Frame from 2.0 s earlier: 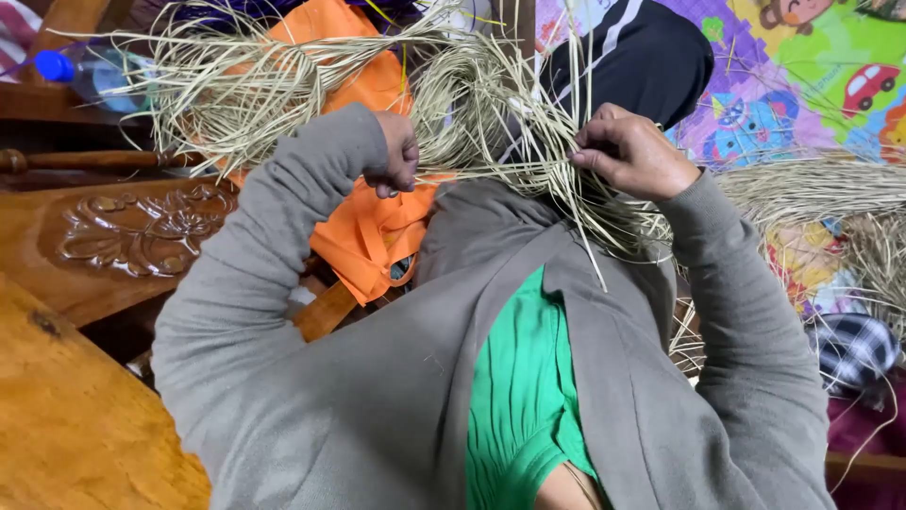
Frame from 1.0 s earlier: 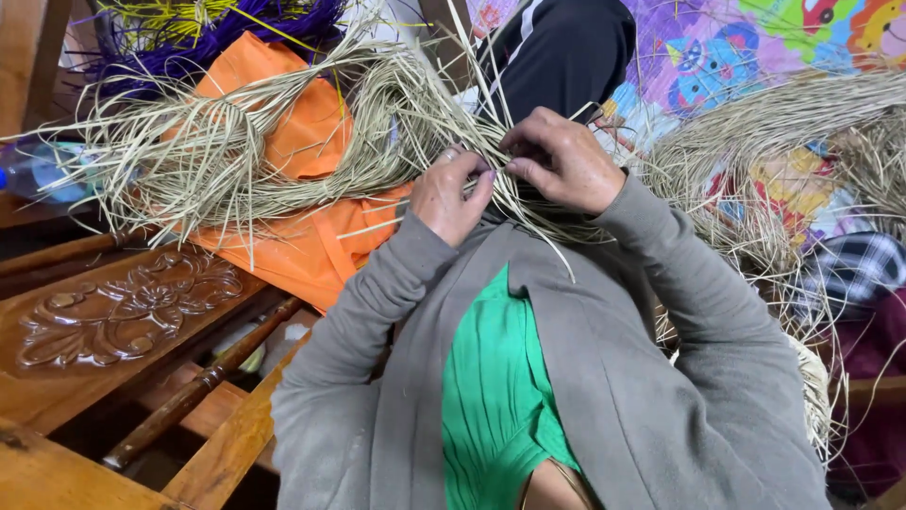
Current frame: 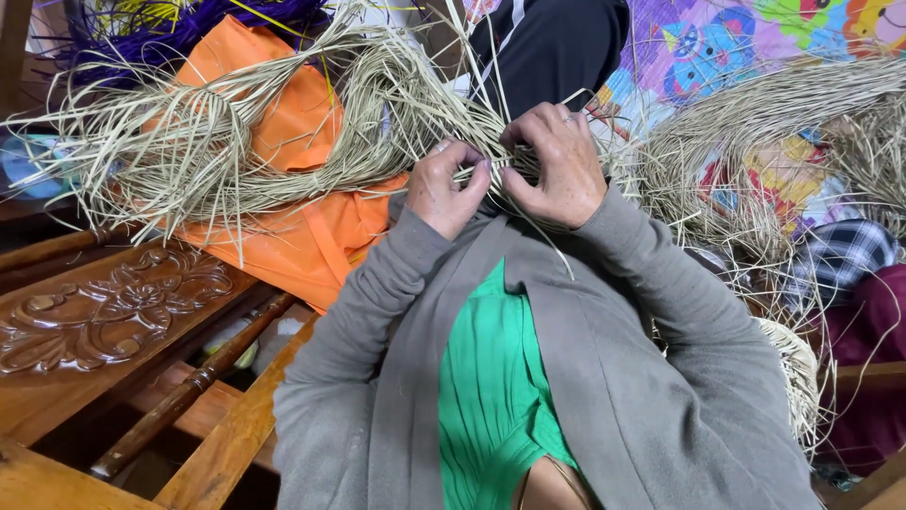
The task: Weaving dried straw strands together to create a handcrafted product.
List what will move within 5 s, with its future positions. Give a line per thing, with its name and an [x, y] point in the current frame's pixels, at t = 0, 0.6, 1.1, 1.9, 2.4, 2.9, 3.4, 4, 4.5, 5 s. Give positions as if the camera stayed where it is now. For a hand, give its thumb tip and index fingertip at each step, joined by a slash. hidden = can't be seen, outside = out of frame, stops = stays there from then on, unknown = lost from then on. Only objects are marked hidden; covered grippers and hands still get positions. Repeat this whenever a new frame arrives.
partly woven straw piece: [495, 156] [491, 154] [496, 161] [486, 161] [486, 159] [488, 155] [494, 157] [494, 158] [489, 158] [475, 148]
left hand: [485, 166]/[480, 170] [485, 167]/[482, 169] [481, 169]/[479, 169] [480, 166]/[484, 162] [476, 163]/[479, 155] [485, 167]/[483, 157] [488, 164]/[490, 164] [491, 170]/[487, 168] [486, 158]/[485, 158] [469, 145]/[463, 154]
right hand: [499, 171]/[507, 143] [502, 171]/[501, 154] [531, 125]/[532, 83] [494, 167]/[498, 165] [495, 172]/[491, 165] [503, 152]/[499, 130] [500, 181]/[497, 174] [506, 161]/[514, 152] [499, 190]/[504, 183] [554, 187]/[553, 180]

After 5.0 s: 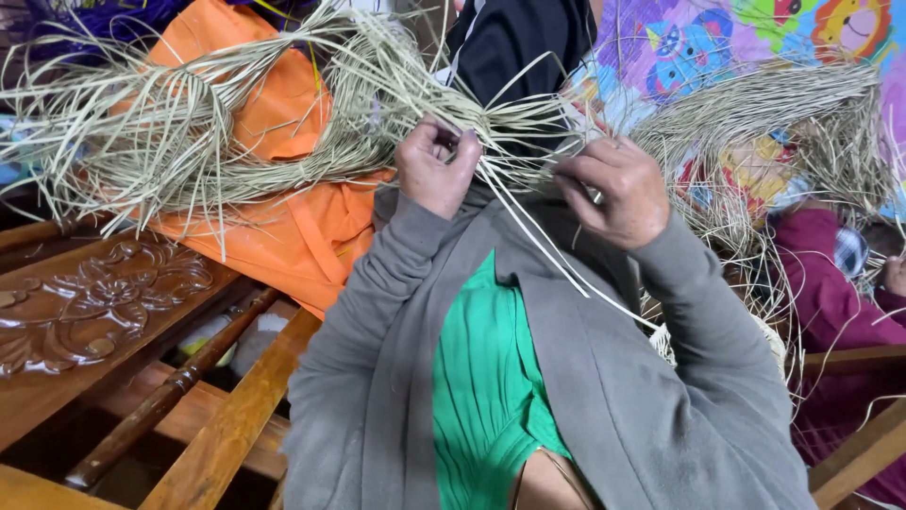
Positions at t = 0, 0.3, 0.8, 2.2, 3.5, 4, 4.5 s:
partly woven straw piece: [478, 135] [471, 124] [464, 126] [444, 126] [500, 133] stops
left hand: [470, 131]/[463, 141] [462, 130]/[455, 133] [449, 123]/[442, 123] [436, 119]/[429, 122] [465, 176]/[443, 176] [470, 251]/[454, 259] [566, 284]/[581, 276]
right hand: [556, 178]/[556, 171] [625, 207]/[623, 201] [720, 223]/[694, 213] [631, 244]/[652, 238] unknown

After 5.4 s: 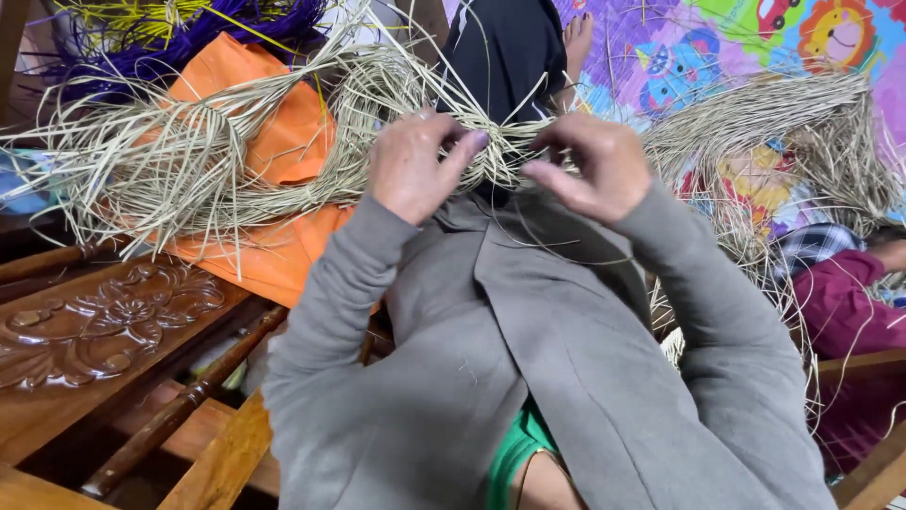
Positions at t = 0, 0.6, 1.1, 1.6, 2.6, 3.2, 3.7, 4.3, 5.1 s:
partly woven straw piece: [495, 147] [486, 158] [495, 148] [487, 156] [502, 162] [509, 167] stops
single straw strand: hidden hidden hidden [561, 248] [560, 253] [573, 204] [573, 210] [589, 217] [586, 253]
left hand: [477, 139]/[455, 145] [470, 150]/[460, 172] [513, 168]/[506, 179] [408, 141]/[423, 164] [457, 179]/[479, 154] [556, 200]/[566, 196] [575, 212]/[579, 211] [581, 227]/[580, 226] [565, 257]/[567, 257]
right hand: [522, 173]/[533, 153] [563, 156]/[531, 163] [535, 164]/[495, 136] [591, 172]/[581, 172] [611, 179]/[604, 175] [590, 209]/[591, 194] [584, 194]/[585, 189] [630, 151]/[633, 151] [693, 125]/[691, 124]

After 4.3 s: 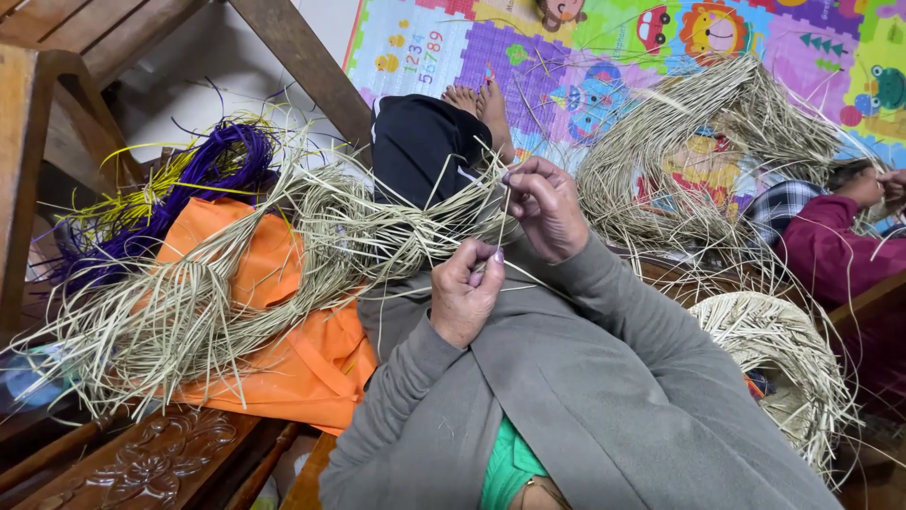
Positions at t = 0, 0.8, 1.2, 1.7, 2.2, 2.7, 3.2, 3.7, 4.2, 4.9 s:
single straw strand: [503, 244] [514, 274] [489, 261] [505, 264] [486, 247] [502, 264] [516, 274] [489, 248] [503, 265] [519, 270]
left hand: [496, 255]/[497, 254] [493, 284]/[496, 284] [446, 300]/[442, 301] [448, 245]/[454, 251] [472, 239]/[481, 251] [475, 237]/[480, 245] [471, 247]/[475, 257] [479, 244]/[482, 255] [475, 241]/[480, 249] [457, 239]/[461, 249]
right hand: [513, 181]/[516, 180] [575, 139]/[575, 138] [581, 146]/[581, 147] [605, 120]/[612, 121] [480, 229]/[479, 233] [490, 195]/[489, 190] [535, 145]/[532, 145] [483, 234]/[480, 234] [489, 206]/[484, 200] [534, 146]/[532, 145]

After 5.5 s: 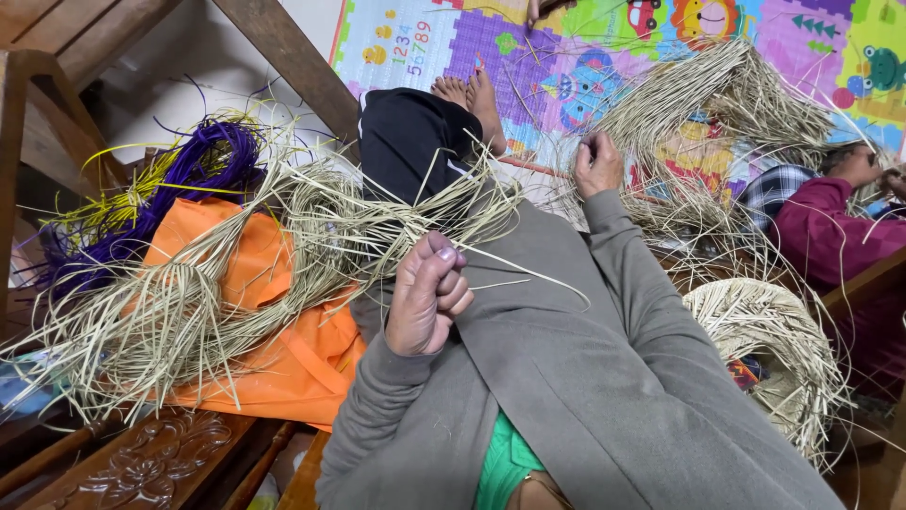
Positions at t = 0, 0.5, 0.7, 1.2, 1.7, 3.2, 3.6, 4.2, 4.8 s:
partly woven straw piece: [411, 220] [411, 220] [411, 220] [394, 230] [379, 230] [383, 234] [378, 255] [381, 250] [377, 243]
single straw strand: [512, 265] [513, 271] [512, 265] [476, 263] [463, 257] [467, 257] [447, 260] [438, 254] [452, 257]
left hand: [451, 250]/[455, 261] [469, 245]/[477, 240] [466, 239]/[474, 229] [405, 246]/[406, 244] [360, 246]/[361, 246] [370, 245]/[370, 244] [369, 279]/[362, 276] [338, 310]/[334, 308] [333, 319]/[329, 316]
right hand: [584, 146]/[585, 146] [597, 150]/[599, 149] [551, 148]/[553, 138] [430, 208]/[433, 207] [403, 209]/[394, 195] [396, 226]/[393, 215] [393, 243]/[385, 233] [392, 234]/[388, 222] [401, 203]/[401, 199]

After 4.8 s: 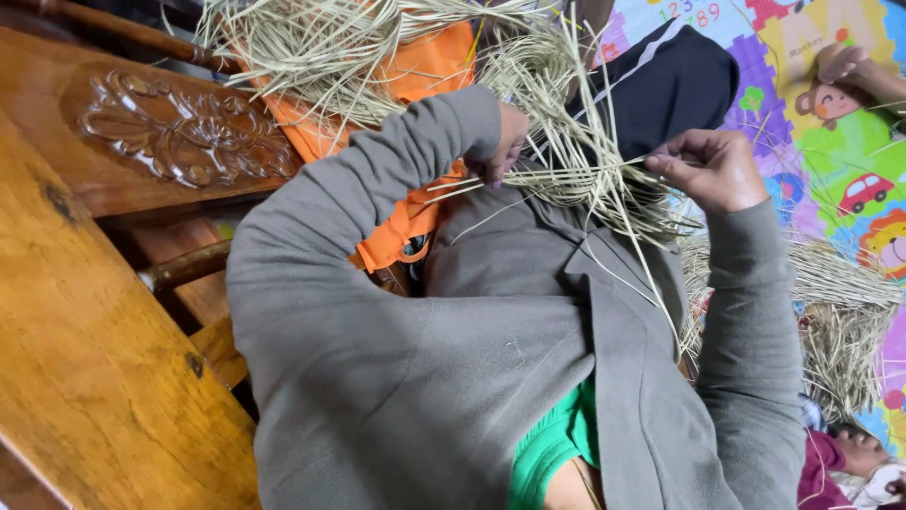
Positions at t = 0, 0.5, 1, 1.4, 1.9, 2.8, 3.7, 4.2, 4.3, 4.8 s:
partly woven straw piece: [602, 173] [627, 175] [632, 181] [629, 182] [630, 179] [634, 181] [642, 176] [646, 182] [644, 183] [651, 159]
single straw strand: [637, 248] [661, 263] [663, 267] [667, 278] [661, 277] hidden hidden hidden hidden hidden
left hand: [488, 186]/[489, 180] [607, 182]/[593, 176] [620, 184]/[610, 184] [616, 180]/[612, 182] [619, 178]/[617, 180] [622, 179]/[622, 180] [627, 177]/[620, 181] [633, 186]/[623, 187] [636, 195]/[619, 192] [650, 173]/[639, 172]
right hand: [654, 164]/[657, 161] [650, 177]/[653, 171] [648, 180]/[651, 176] [646, 181]/[652, 172] [640, 173]/[641, 171] [638, 191]/[636, 194] [645, 204]/[652, 213] [612, 230]/[649, 220] [594, 242]/[636, 227] [670, 246]/[693, 211]

